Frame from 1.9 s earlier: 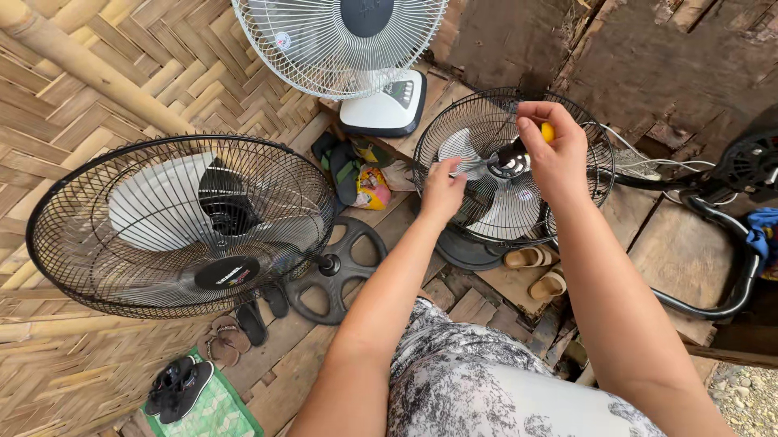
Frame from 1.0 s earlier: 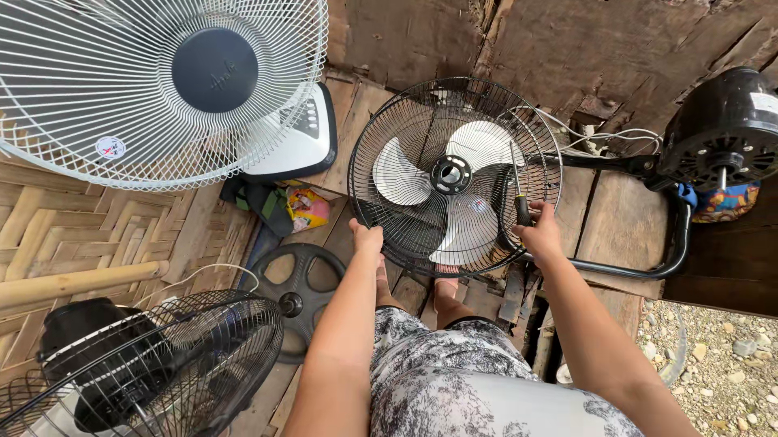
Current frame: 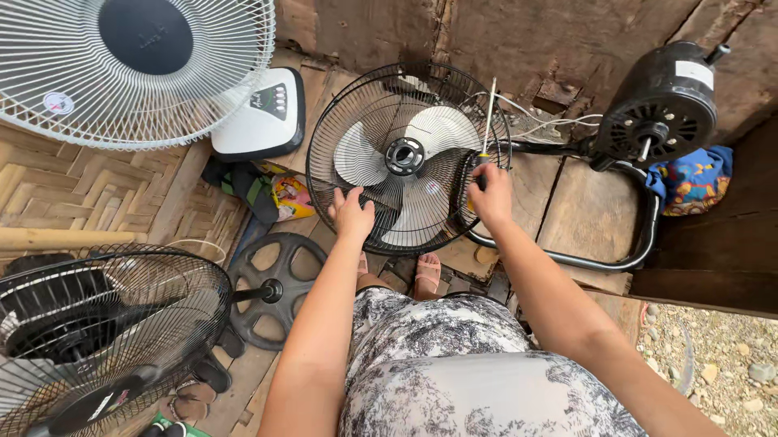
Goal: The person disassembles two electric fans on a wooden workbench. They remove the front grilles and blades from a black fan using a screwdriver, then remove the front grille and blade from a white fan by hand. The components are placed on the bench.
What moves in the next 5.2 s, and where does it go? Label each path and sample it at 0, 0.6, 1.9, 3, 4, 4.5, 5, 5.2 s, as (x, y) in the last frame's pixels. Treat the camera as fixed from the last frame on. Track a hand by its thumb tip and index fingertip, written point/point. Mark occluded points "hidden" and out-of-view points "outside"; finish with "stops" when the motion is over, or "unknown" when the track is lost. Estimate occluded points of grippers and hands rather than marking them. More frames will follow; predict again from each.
yellow and black screwdriver: (484, 155) (497, 214) hidden hidden hidden hidden hidden hidden
black wire fan grille: (406, 158) (405, 157) (361, 141) stops
silver three-wing fan blade: (405, 155) (401, 157) (353, 138) stops
white front fan grille: (146, 34) (146, 34) (146, 34) (193, 26) (171, 17) (167, 18) (175, 41) (180, 49)
left hand: (371, 204)/(361, 189) (455, 208)/(461, 193) (120, 23)/(117, 12) (20, 84)/(31, 82) outside/(4, 89) outside outside outside/(6, 73)
right hand: (473, 190)/(478, 178) (496, 224)/(502, 209) (169, 19)/outside (70, 28)/outside (53, 8)/outside unknown

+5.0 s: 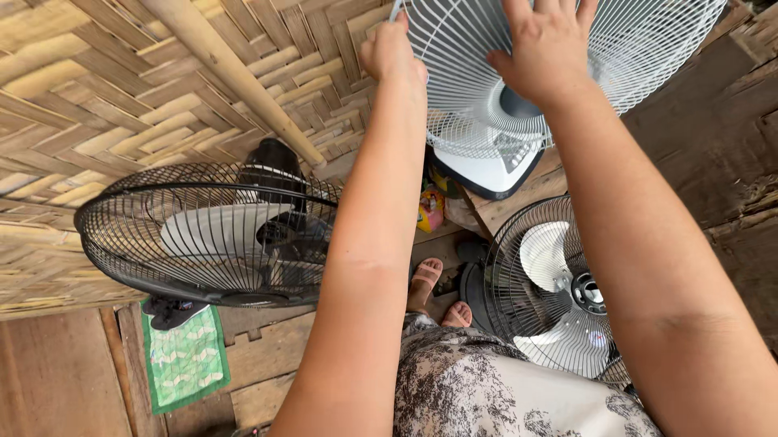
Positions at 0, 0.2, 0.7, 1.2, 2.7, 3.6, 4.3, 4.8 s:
white front fan grille: (525, 97) (524, 105) (566, 94) (549, 101) (555, 108) (545, 99) (530, 117) (525, 116)
left hand: (396, 15)/(399, 26) (402, 19)/(404, 28) outside outside outside (498, 3)/outside (437, 139)/(440, 147) (433, 147)/(446, 149)
right hand: (495, 59)/outside (488, 64)/outside (707, 18)/outside (730, 51)/(735, 42) (734, 27)/(712, 61) (611, 152)/(586, 149) (576, 145)/(565, 140) (576, 138)/(569, 137)

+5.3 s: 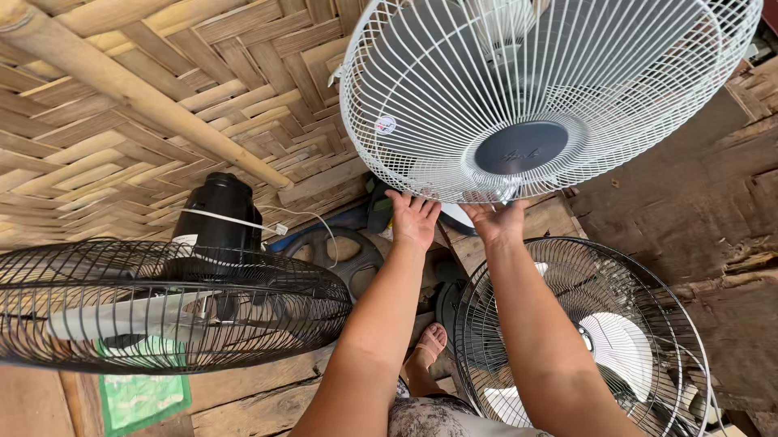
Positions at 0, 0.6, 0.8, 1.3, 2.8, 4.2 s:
white front fan grille: (520, 148) (530, 133) (533, 131) (542, 130) (524, 174) (542, 220)
left hand: (389, 191)/(411, 191) (404, 162)/(409, 182) (406, 160)/(410, 178) (404, 161)/(409, 169) (573, 64)/outside (651, 111)/outside
right hand: (523, 191)/(492, 190) (497, 190)/(451, 189) (496, 187)/(450, 188) (500, 189)/(465, 194) (691, 159)/(638, 148) (709, 227)/(645, 218)

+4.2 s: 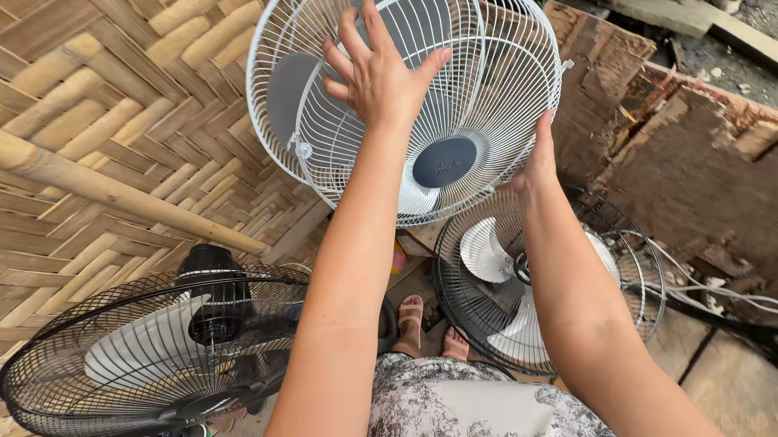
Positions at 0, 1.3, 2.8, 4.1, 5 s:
white front fan grille: (444, 161) (555, 304) (557, 259) (541, 266) (541, 266)
left hand: (446, 56)/outside (462, 281)/(461, 281) (477, 296)/(452, 290) (412, 192)/(407, 182) (372, 85)/(356, 68)
right hand: (553, 111)/(528, 130) (666, 400)/(696, 386) (641, 337)/(667, 338) (424, 273)/(425, 276) (412, 120)/(416, 127)

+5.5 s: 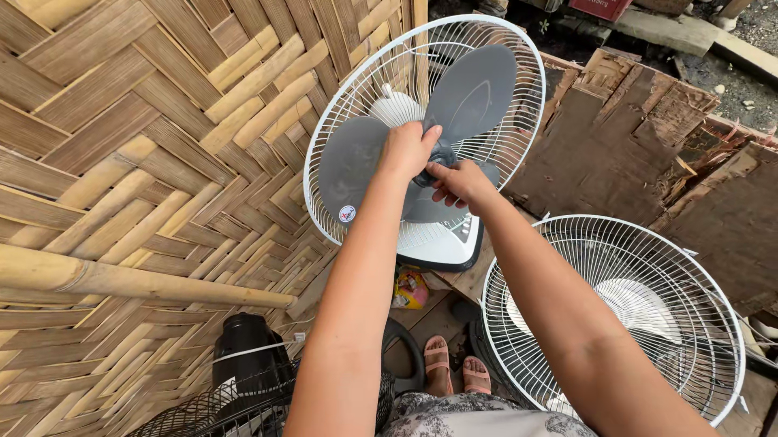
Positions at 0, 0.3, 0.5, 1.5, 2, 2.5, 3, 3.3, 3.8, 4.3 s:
dark grey blade cap nut: (435, 168) (434, 169) (436, 166) (439, 165) (445, 156) (442, 161) (441, 165) (441, 164) (442, 167) (440, 171)
right hand: (429, 166)/(439, 189) (424, 173)/(443, 193) (430, 167)/(442, 189) (428, 173)/(454, 178) (450, 147)/(444, 179) (434, 163)/(456, 174) (435, 166)/(456, 170) (431, 174)/(458, 167) (428, 193)/(460, 170) (430, 194)/(454, 161)

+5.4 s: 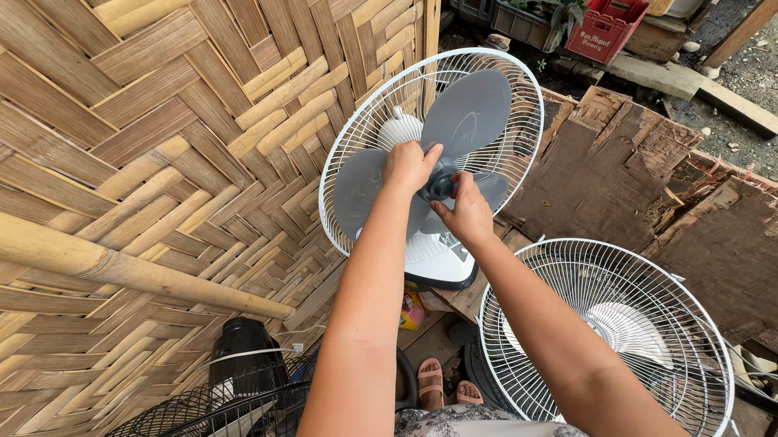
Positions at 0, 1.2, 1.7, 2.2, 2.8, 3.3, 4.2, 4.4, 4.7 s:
dark grey blade cap nut: (444, 185) (479, 197) (573, 271) (591, 350) (554, 289) (519, 254) (568, 316) stops
left hand: (441, 147)/(420, 160) (441, 145)/(424, 161) (436, 179)/(409, 164) (544, 360)/(542, 349) (491, 300)/(488, 290) (453, 256)/(452, 249) (542, 315)/(544, 303) (552, 330)/(557, 318) (546, 328)/(546, 312)
right hand: (433, 205)/(458, 182) (472, 206)/(493, 193) (568, 275)/(578, 267) (585, 356)/(595, 349) (547, 295)/(568, 281) (553, 297)/(554, 287) (578, 316)/(582, 306) (585, 330)/(594, 321) (579, 321)/(586, 310)

